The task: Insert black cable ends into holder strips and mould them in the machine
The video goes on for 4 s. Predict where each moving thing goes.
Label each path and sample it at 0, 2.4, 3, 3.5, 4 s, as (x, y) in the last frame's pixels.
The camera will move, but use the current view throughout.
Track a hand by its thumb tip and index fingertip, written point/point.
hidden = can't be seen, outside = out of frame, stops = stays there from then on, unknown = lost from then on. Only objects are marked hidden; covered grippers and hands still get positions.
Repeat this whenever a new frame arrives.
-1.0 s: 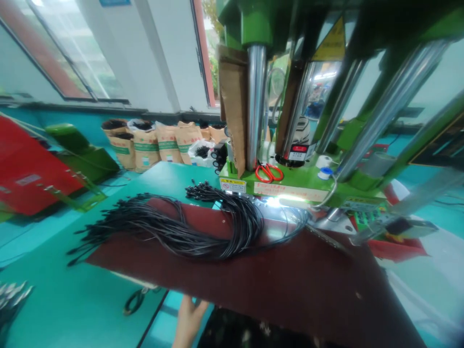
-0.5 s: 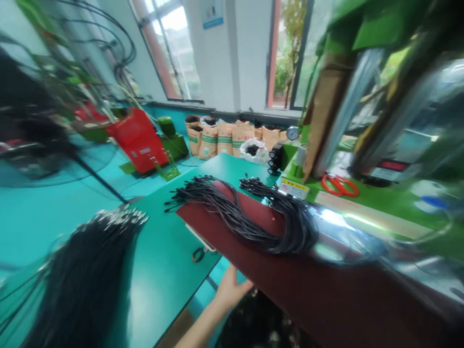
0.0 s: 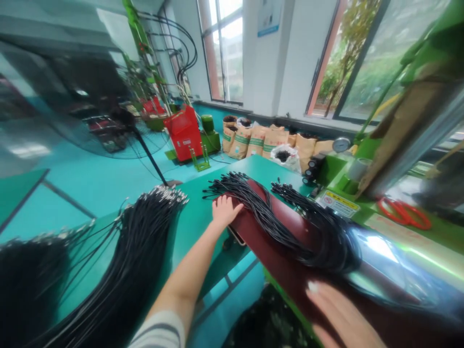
bundle of black cables with black moulded ends: (290, 240) (284, 222) (283, 220) (274, 224) (271, 216)
right hand: (317, 315)/(310, 289) (288, 229)/(285, 228) (284, 235)/(281, 223) (284, 237)/(281, 223) (271, 249)/(262, 235)

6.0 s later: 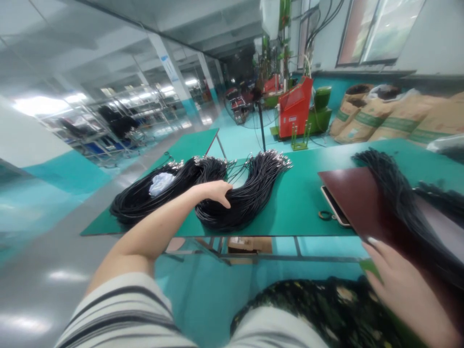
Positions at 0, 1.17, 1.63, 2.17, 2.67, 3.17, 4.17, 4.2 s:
bunch of black cables with silver metal plugs: (239, 194) (234, 183) (235, 195) (235, 168) (242, 202) (284, 199) (325, 220) (326, 221)
left hand: (228, 205)/(230, 194) (220, 192)/(222, 189) (219, 205)/(227, 196) (220, 176)/(224, 174) (212, 219)/(219, 218) (240, 231)/(253, 218) (345, 223)/(364, 218) (345, 225)/(364, 220)

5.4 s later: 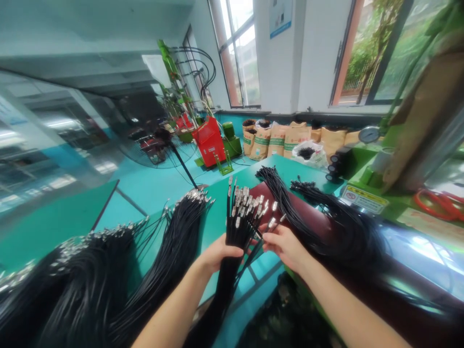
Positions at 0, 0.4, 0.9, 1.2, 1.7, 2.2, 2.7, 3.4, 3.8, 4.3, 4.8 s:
bunch of black cables with silver metal plugs: (231, 261) (233, 262) (238, 266) (230, 259) (229, 262) (236, 271) (237, 272) (232, 270) (235, 270) (239, 278) (243, 282)
left hand: (245, 254)/(252, 239) (245, 256)/(251, 249) (252, 264)/(257, 254) (245, 253)/(249, 245) (245, 254)/(248, 245) (251, 265)/(255, 258) (251, 269)/(257, 261) (249, 260)/(253, 252) (251, 260)/(254, 249) (255, 273)/(266, 262) (256, 278)/(265, 269)
right hand: (262, 235)/(262, 229) (269, 224)/(270, 221) (272, 223)/(275, 221) (277, 221)/(280, 224) (272, 224)/(274, 225) (265, 224)/(267, 221) (261, 234)/(263, 233) (255, 235)/(264, 234) (258, 234)/(261, 241) (268, 225)/(270, 236) (268, 228)/(270, 240)

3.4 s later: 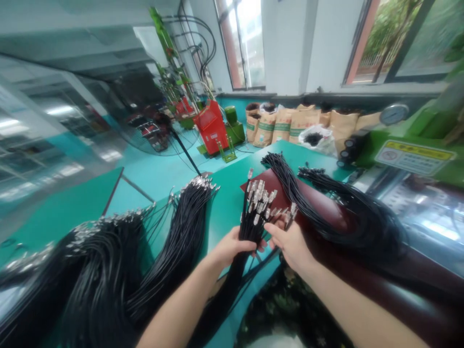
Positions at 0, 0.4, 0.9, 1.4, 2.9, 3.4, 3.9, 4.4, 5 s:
bunch of black cables with silver metal plugs: (242, 256) (245, 256) (251, 265) (254, 269) (246, 263) (246, 255) (250, 261) (249, 259) (249, 257)
left hand: (259, 247)/(263, 239) (262, 247)/(264, 236) (267, 261)/(277, 250) (268, 266)/(277, 256) (267, 251)/(266, 245) (260, 231)/(260, 227) (266, 247)/(261, 226) (253, 231)/(249, 227) (253, 230)/(246, 226)
right hand: (265, 222)/(274, 221) (268, 221)/(271, 229) (280, 213)/(281, 224) (280, 216)/(281, 228) (278, 205)/(285, 213) (262, 226)/(265, 222) (265, 229)/(267, 222) (268, 227)/(270, 224) (260, 220)/(266, 224)

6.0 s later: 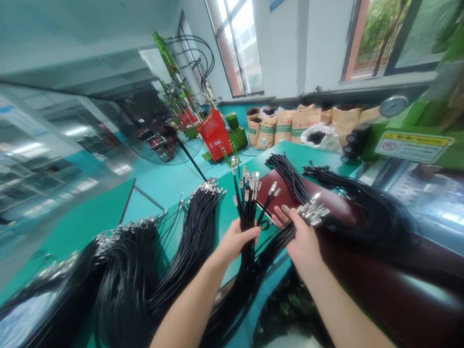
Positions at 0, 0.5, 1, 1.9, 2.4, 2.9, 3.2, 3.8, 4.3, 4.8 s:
bunch of black cables with silver metal plugs: (257, 255) (262, 254) (260, 252) (258, 258) (257, 259) (256, 259) (261, 262) (262, 259) stops
left hand: (264, 230)/(258, 230) (268, 239)/(269, 225) (256, 230)/(255, 221) (255, 231)/(252, 225) (257, 232)/(253, 221) (257, 228)/(255, 220) (263, 232)/(263, 223) (262, 230)/(259, 231) (260, 230)/(261, 224) (272, 235)/(270, 224)
right hand: (288, 208)/(290, 209) (271, 219)/(273, 206) (267, 220)/(269, 209) (264, 222)/(267, 219) (253, 227)/(253, 225) (272, 206)/(274, 205) (263, 219)/(266, 216) (268, 220)/(269, 221) (264, 223)/(268, 224) (264, 228)/(263, 219)

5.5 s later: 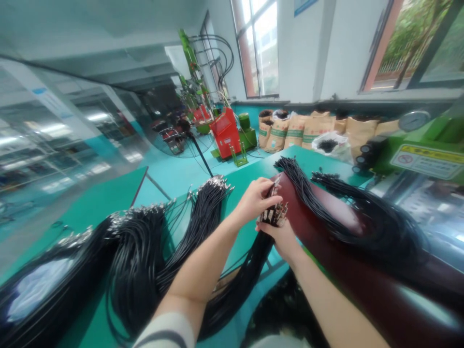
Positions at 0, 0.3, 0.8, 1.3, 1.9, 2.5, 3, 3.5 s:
left hand: (279, 197)/(278, 190) (261, 190)/(262, 189) (254, 190)/(253, 191) (262, 201)/(259, 200) (264, 185)/(266, 192) (244, 189)/(240, 198) (269, 204)/(272, 210) (280, 209)/(287, 216)
right hand: (258, 224)/(262, 219) (260, 222)/(263, 216) (260, 221)/(260, 213) (263, 218)/(262, 212) (264, 219)/(264, 217) (266, 217)/(269, 216) (271, 219)/(273, 212) (275, 220)/(278, 212)

